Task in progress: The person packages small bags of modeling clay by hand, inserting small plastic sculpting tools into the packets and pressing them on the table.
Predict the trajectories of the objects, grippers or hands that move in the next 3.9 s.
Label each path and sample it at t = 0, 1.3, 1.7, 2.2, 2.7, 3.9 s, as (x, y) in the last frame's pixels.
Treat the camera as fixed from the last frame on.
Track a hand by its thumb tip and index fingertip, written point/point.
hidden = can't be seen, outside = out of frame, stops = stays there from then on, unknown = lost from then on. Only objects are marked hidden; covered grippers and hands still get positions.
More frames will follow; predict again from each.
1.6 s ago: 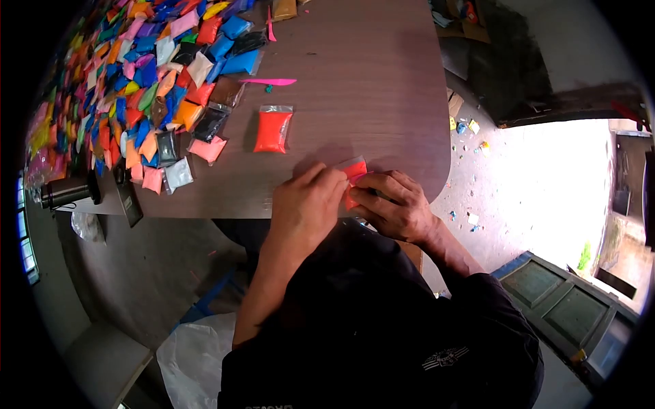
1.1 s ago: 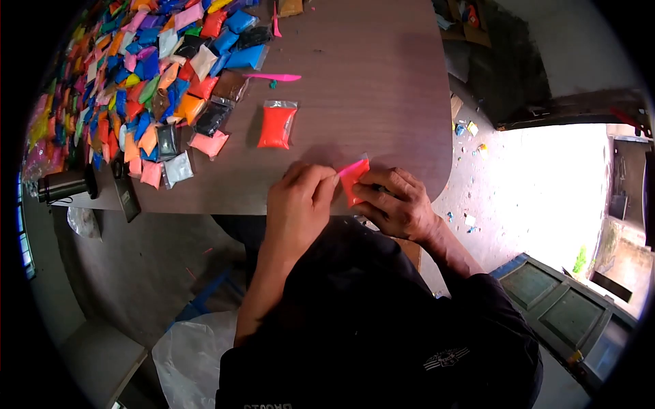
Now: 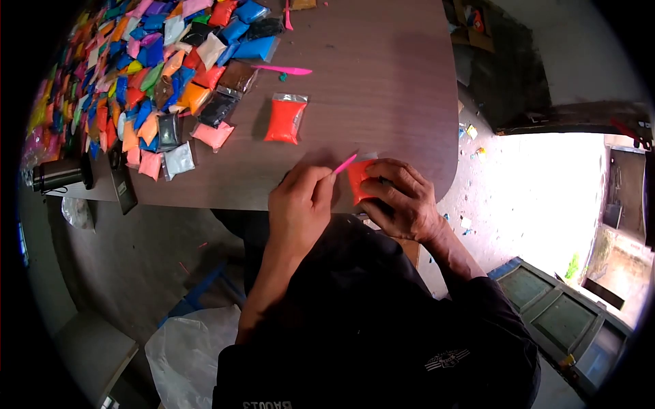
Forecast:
pink plastic sculpting tool: (339, 170) (345, 193) (339, 175) (341, 160) (346, 194) (319, 180)
left hand: (331, 174)/(327, 176) (335, 198)/(331, 199) (331, 182)/(326, 181) (336, 166)/(329, 170) (340, 200)/(336, 203) (317, 189)/(313, 191)
right hand: (367, 202)/(369, 187) (370, 196)/(371, 181) (373, 195)/(372, 180) (370, 195)/(371, 175) (373, 187)/(367, 168) (371, 182)/(367, 170)

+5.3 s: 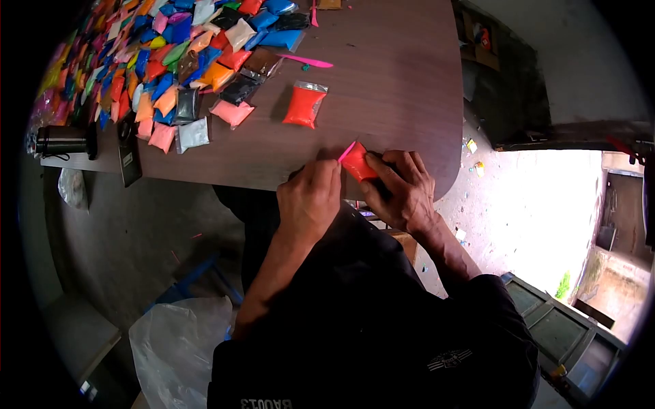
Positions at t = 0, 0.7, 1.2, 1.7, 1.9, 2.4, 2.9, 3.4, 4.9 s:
red clay packet: (360, 163) (359, 162) (356, 162) (349, 160) (345, 163) (348, 164) (347, 163) (346, 152) (332, 111)
pink plastic sculpting tool: (342, 157) (352, 179) (277, 156) (267, 151) (265, 151) (263, 151) (264, 150) (263, 150) (264, 141)
left hand: (337, 168)/(332, 167) (345, 188)/(343, 188) (273, 165)/(269, 163) (261, 160)/(256, 158) (258, 159)/(252, 157) (258, 159)/(253, 157) (258, 159)/(252, 156) (257, 159)/(251, 156) (255, 146)/(251, 146)
right hand: (370, 186)/(371, 157) (370, 182)/(370, 155) (374, 182)/(371, 156) (347, 202)/(357, 159) (348, 203)/(352, 163) (340, 210)/(343, 170) (340, 211)/(342, 169) (367, 164)/(356, 143) (367, 107)/(353, 92)

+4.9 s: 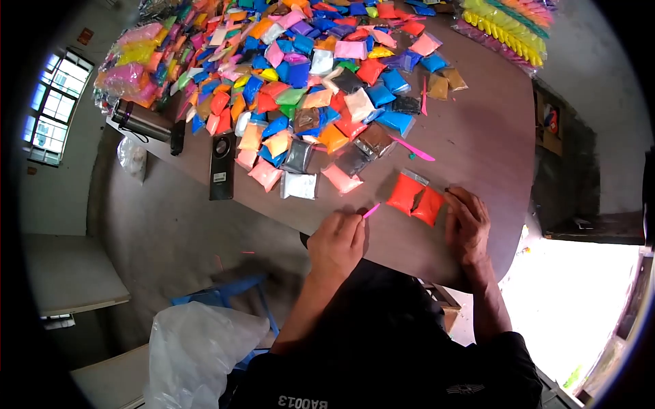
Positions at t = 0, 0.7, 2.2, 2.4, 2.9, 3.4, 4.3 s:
red clay packet: hidden hidden (292, 129) (420, 225) (435, 247) (435, 248) (434, 241)
left hand: (361, 219)/(358, 219) (354, 219)/(347, 216) (286, 131)/(300, 128) (414, 232)/(416, 221) (432, 250)/(435, 242) (432, 245)/(435, 239) (438, 243)/(436, 237)
right hand: (456, 207)/(449, 195) (457, 206)/(451, 196) (460, 209)/(459, 196) (438, 248)/(440, 230) (438, 255)/(436, 243) (442, 248)/(442, 238) (451, 242)/(449, 241)

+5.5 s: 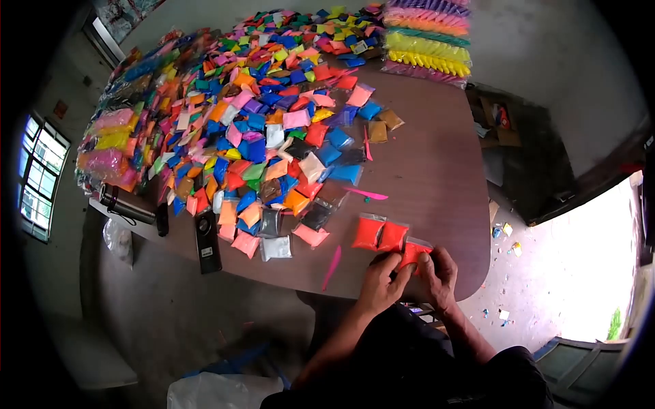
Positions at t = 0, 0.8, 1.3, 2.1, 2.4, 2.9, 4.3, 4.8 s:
red clay packet: (414, 255) (411, 262) (407, 269) (408, 261) (406, 256) (411, 255) (409, 268) (407, 267)

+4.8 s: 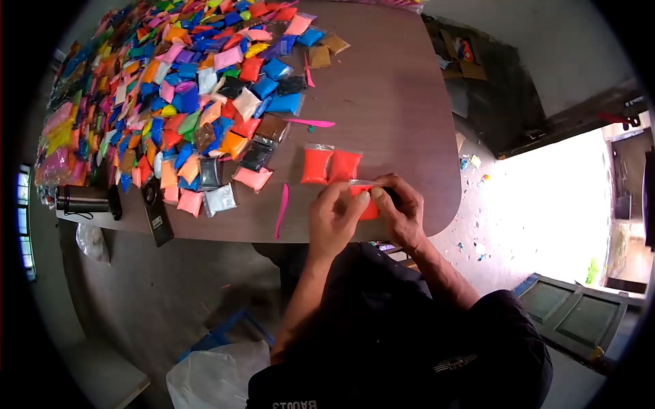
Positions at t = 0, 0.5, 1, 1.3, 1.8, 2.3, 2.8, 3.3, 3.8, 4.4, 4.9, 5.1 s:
red clay packet: (364, 200) (365, 200) (365, 190) (364, 188) (365, 185) (366, 185) (364, 194) (363, 203) (363, 211) (361, 205) (361, 194) (367, 189)

